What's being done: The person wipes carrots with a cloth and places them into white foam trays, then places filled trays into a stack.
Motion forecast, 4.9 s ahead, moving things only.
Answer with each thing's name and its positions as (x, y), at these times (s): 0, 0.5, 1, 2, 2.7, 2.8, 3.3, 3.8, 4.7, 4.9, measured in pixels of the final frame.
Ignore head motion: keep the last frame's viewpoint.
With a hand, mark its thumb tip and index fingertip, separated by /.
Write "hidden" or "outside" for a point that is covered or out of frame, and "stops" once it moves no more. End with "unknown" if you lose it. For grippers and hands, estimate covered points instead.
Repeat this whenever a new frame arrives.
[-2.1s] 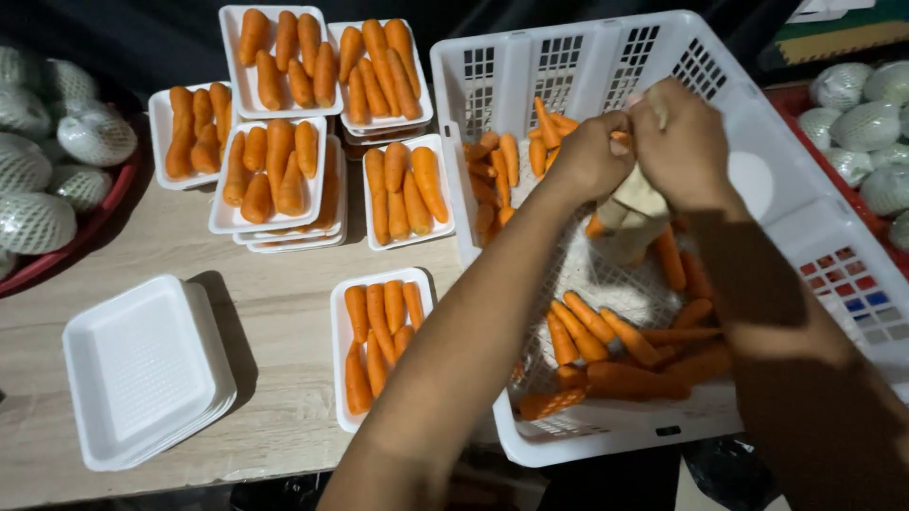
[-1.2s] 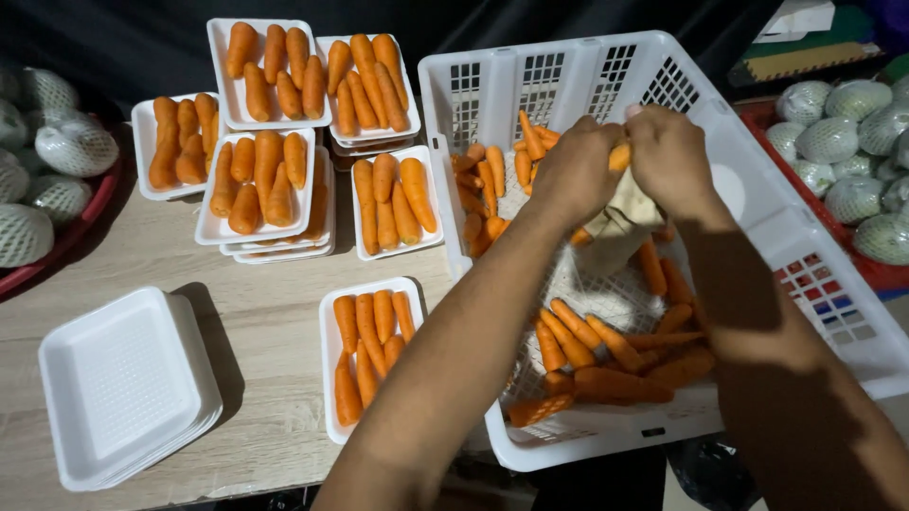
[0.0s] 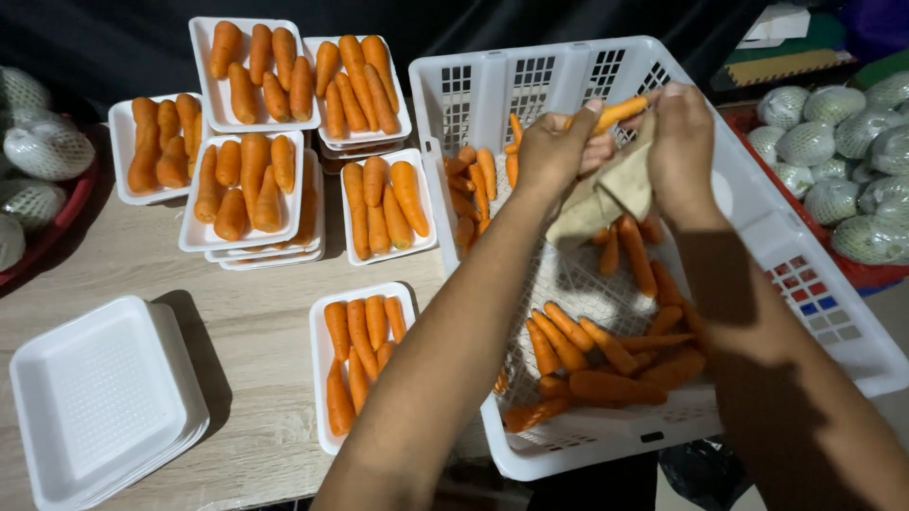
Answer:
small orange carrot: (614, 115) (636, 134) (645, 153) (621, 145) (630, 146) (636, 131) (592, 66) (345, 333) (380, 390) (381, 398)
beige cloth: (608, 196) (611, 217) (623, 215) (621, 206) (618, 212) (616, 217) (601, 228) (609, 234) stops
left hand: (601, 104)/(596, 125) (637, 144)/(621, 175) (650, 161)/(623, 176) (626, 164)/(608, 158) (626, 156)/(625, 149) (632, 147)/(634, 132) (602, 77)/(585, 78) (361, 338)/(344, 291) (414, 395)/(368, 367) (388, 394)/(363, 370)
right hand: (672, 88)/(645, 99) (666, 96)/(660, 126) (697, 93)/(663, 114) (661, 97)/(644, 116) (668, 94)/(631, 122) (673, 91)/(631, 127) (638, 103)/(588, 149) (618, 115)/(574, 163) (610, 122)/(573, 167) (609, 123)/(573, 167)

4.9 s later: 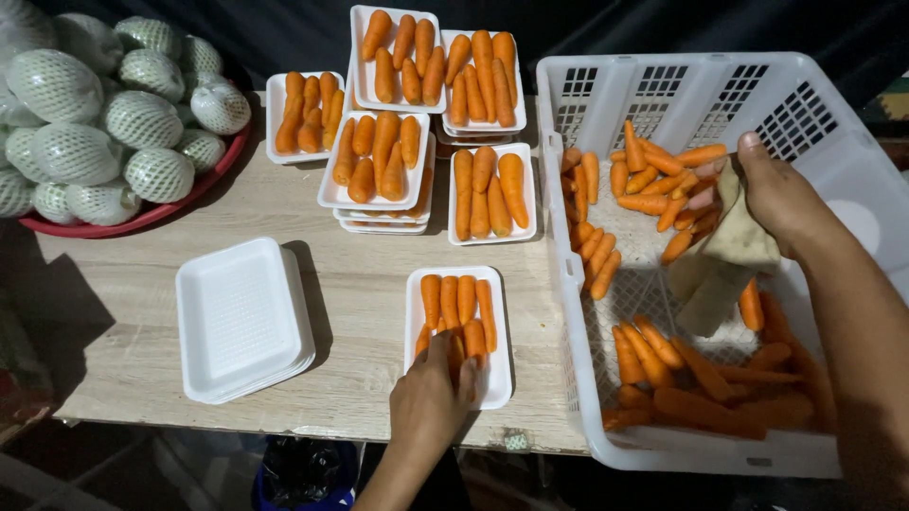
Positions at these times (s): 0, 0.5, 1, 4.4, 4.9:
small orange carrot: (464, 363) (467, 371) (467, 371) (315, 104) (302, 103)
white foam tray of carrots: (457, 338) (457, 338) (458, 339) (302, 85) (291, 87)
left hand: (470, 361)/(449, 336) (424, 350)/(406, 332) (409, 355)/(409, 362) (257, 99)/(257, 108) (201, 270)/(189, 259)

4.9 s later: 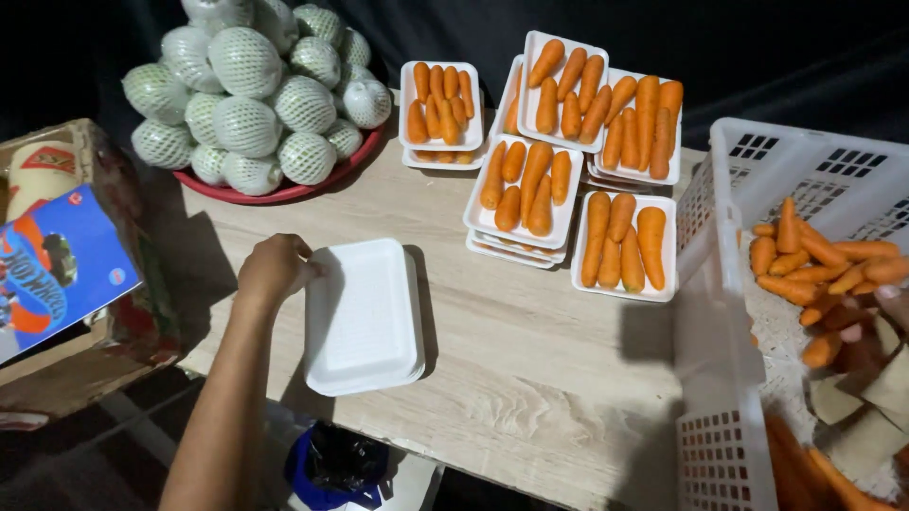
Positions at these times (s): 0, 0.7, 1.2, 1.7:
beige cloth: hidden (905, 348) (893, 331) (878, 311)
empty white foam tray: (361, 315) (662, 176) outside outside
left hand: (318, 268)/(307, 253) (494, 176)/(471, 172) outside (907, 170)/(883, 176)

